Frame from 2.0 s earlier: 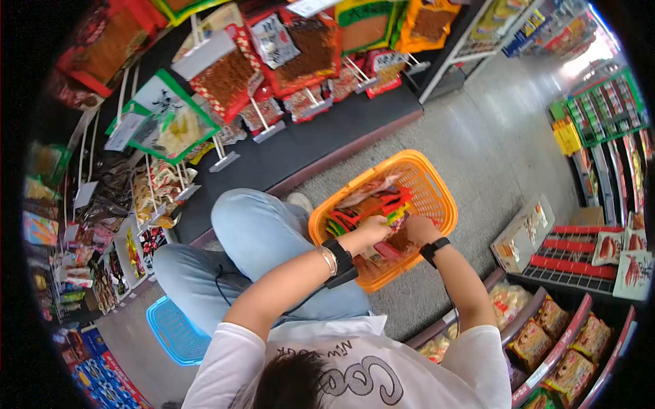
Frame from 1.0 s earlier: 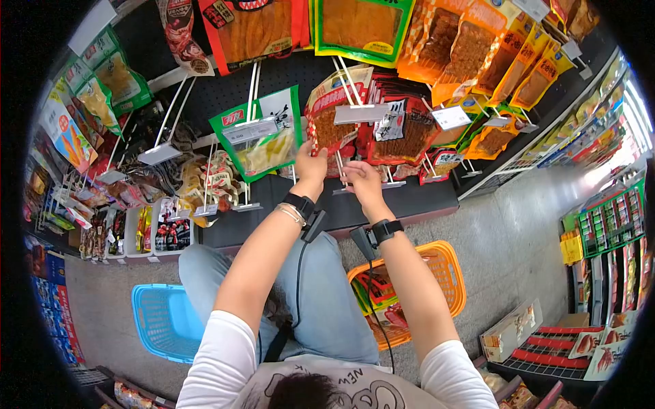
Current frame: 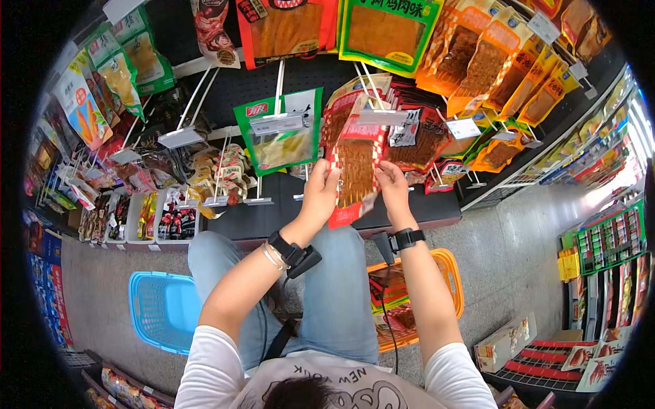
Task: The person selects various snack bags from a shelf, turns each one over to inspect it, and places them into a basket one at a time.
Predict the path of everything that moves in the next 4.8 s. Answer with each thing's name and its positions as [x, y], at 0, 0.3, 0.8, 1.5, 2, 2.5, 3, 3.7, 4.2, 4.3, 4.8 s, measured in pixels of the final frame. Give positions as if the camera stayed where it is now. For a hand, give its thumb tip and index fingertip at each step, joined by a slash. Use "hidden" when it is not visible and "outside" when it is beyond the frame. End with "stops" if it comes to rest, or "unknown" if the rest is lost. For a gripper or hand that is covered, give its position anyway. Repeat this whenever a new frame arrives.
red and cream checkered skewer snack bag: [356, 162] [359, 180] [331, 230] [230, 238] [245, 244] [381, 249] [417, 314] [405, 318] stops
left hand: [338, 169]/[336, 173] [331, 187]/[335, 189] [319, 255]/[319, 232] [240, 247]/[250, 237] [239, 253]/[247, 246] [358, 266]/[361, 254] [400, 299]/[387, 279] [411, 304]/[405, 294] [383, 226]/[380, 218] [379, 210]/[376, 202] [399, 154]/[381, 135]
right hand: [377, 169]/[379, 163] [383, 189]/[380, 180] [353, 250]/[354, 230] [275, 273]/[272, 249] [294, 260]/[296, 246] [409, 282]/[416, 258] [445, 317]/[440, 312] [422, 314]/[423, 308] [414, 212]/[416, 205] [417, 195]/[419, 187] [429, 159]/[442, 150]

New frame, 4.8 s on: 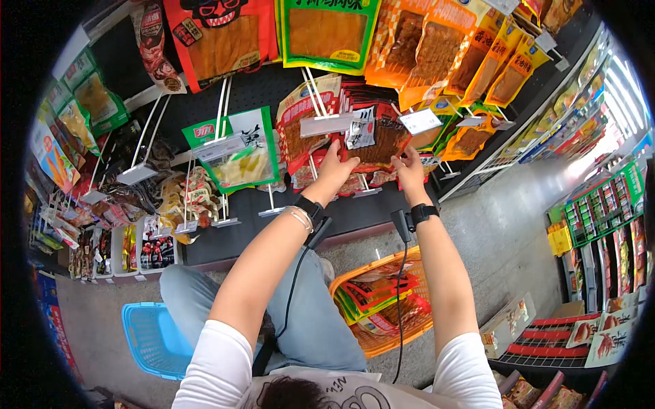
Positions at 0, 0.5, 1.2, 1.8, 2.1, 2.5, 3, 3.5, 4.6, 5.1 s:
red tofu strip bag with white label: [372, 138] [376, 150] [371, 238] [378, 237] [362, 236] [375, 256] [408, 274] [407, 314] [400, 317] [400, 317]
left hand: [357, 157]/[337, 139] [355, 160]/[348, 154] [363, 248]/[364, 235] [359, 277]/[344, 235] [360, 266]/[361, 249] [360, 267]/[362, 254] [387, 288]/[388, 275] [402, 304]/[402, 300] [368, 202]/[365, 188] [356, 156]/[344, 140]
right hand: [392, 157]/[406, 145] [406, 157]/[408, 159] [399, 241]/[398, 231] [386, 270]/[387, 261] [361, 301]/[370, 264] [396, 279]/[400, 263] [421, 292]/[423, 281] [431, 312]/[428, 312] [408, 207]/[411, 197] [391, 150]/[404, 137]

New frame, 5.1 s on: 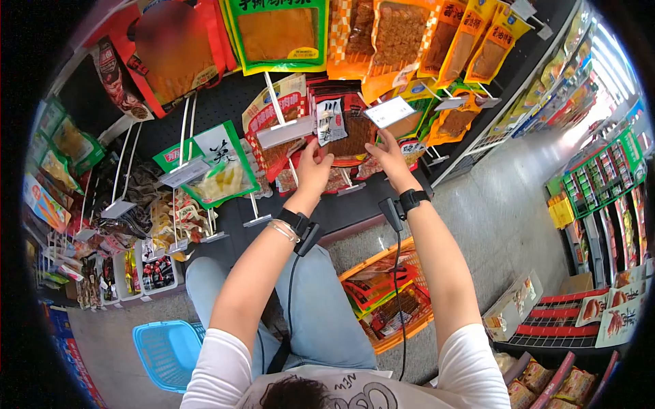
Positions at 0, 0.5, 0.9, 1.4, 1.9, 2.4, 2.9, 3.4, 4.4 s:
red tofu strip bag with white label: [345, 127] [349, 139] [361, 177] [361, 246] [370, 244] [347, 249] [360, 265] [413, 295] [394, 316]
left hand: [331, 156]/[317, 140] [329, 152]/[327, 154] [338, 179]/[343, 182] [346, 257]/[347, 244] [345, 264]/[328, 234] [336, 260]/[348, 256] [342, 262]/[350, 258] [382, 280]/[374, 267] [395, 271]/[398, 262]
right hand: [367, 145]/[380, 128] [362, 148]/[375, 132] [382, 179]/[379, 168] [382, 263]/[391, 251] [382, 267]/[382, 258] [381, 275]/[391, 253] [391, 284]/[397, 266] [433, 300]/[431, 295] [409, 262]/[407, 256]

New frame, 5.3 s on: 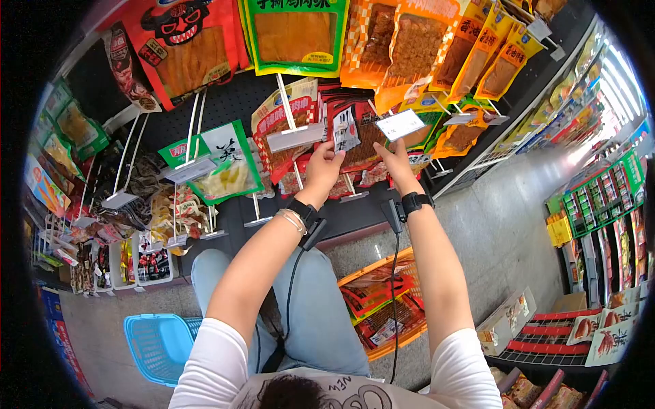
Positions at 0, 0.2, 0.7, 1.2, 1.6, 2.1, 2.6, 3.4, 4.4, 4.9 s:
red tofu strip bag with white label: [356, 136] [358, 141] [370, 178] [346, 254] [313, 269] [289, 266] [309, 264] [348, 277] [404, 323] [390, 328]
left hand: [342, 153]/[333, 146] [340, 148]/[336, 148] [342, 171]/[345, 173] [316, 245]/[315, 240] [297, 275]/[301, 263] [277, 268]/[267, 243] [311, 304]/[305, 262] [329, 286]/[334, 273] [390, 332]/[391, 332] [394, 296]/[394, 291]
right hand: [375, 145]/[388, 131] [374, 144]/[387, 132] [399, 175]/[399, 166] [370, 269]/[371, 255] [342, 283]/[343, 268] [318, 288]/[317, 278] [308, 313]/[311, 283] [370, 295]/[375, 275] [409, 320]/[404, 321] [409, 303]/[406, 301]

